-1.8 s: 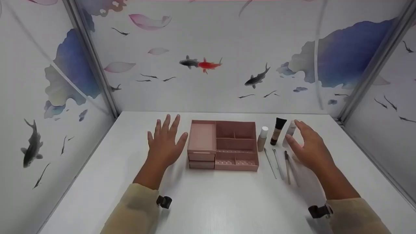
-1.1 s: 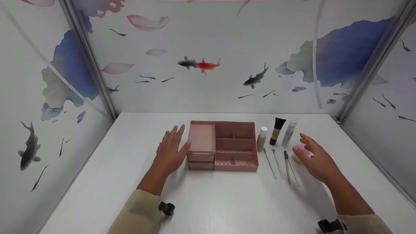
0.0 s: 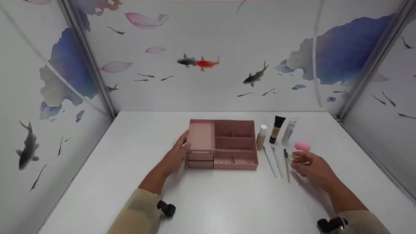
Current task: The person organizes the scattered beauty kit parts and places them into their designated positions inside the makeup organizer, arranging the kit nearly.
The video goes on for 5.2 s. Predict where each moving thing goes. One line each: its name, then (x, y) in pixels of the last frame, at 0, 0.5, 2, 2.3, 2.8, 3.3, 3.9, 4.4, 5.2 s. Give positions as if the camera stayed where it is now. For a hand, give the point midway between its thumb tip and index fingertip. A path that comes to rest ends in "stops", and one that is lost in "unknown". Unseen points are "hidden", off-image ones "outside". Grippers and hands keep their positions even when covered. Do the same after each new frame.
slim white makeup brush: (294, 170) (293, 170) (294, 161) (293, 160) (277, 158) (259, 156) (235, 146) (220, 137) (202, 128)
right hand: (293, 159) (293, 163) (295, 162) (293, 159) (277, 157) (260, 155) (236, 145) (222, 135) (206, 125)

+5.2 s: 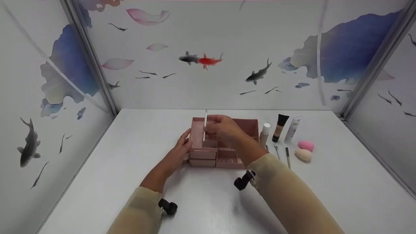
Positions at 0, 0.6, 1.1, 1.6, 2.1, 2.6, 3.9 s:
slim white makeup brush: (205, 126) (198, 130) (192, 133) stops
right hand: (208, 123) (202, 128) (202, 128) (203, 125) (232, 124) (263, 129) (292, 147)

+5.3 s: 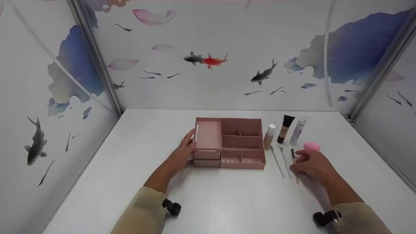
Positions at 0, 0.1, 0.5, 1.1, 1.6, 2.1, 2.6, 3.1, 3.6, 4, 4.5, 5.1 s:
beige makeup brush with dark tip: (295, 166) (295, 166) (296, 166) (296, 163) (297, 155) (295, 152) (285, 151) (269, 151) (245, 145) (230, 137) (213, 129) (203, 131)
right hand: (294, 160) (294, 161) (296, 162) (297, 157) (297, 150) (295, 147) (285, 146) (271, 146) (248, 140) (232, 132) (217, 124) (207, 127)

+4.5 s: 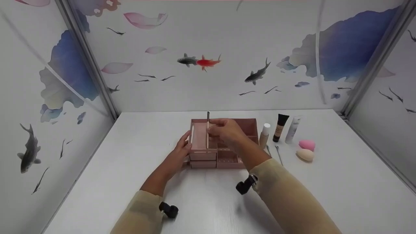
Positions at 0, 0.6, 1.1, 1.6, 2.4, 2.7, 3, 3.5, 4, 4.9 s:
beige makeup brush with dark tip: (208, 130) (199, 132) (194, 135) stops
right hand: (212, 125) (203, 128) (203, 129) (204, 126) (226, 135) (237, 139) (252, 139) (271, 140) (281, 143) (284, 152)

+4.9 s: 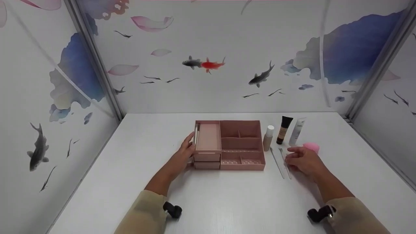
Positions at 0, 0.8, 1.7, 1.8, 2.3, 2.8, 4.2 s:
white makeup brush with fluffy tip: (285, 163) (286, 163) (287, 160) (288, 159) (287, 151) (284, 148) (239, 143)
right hand: (287, 154) (285, 159) (288, 159) (288, 157) (288, 149) (284, 146) (242, 143)

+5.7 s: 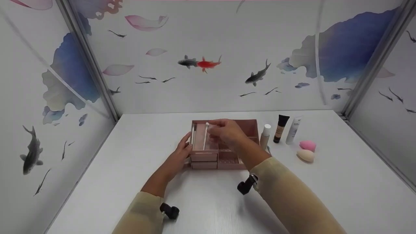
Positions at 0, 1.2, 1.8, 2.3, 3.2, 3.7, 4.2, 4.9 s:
right hand: (212, 126) (237, 132) (259, 139) (275, 142) (279, 148) (277, 154) (273, 158) (276, 157)

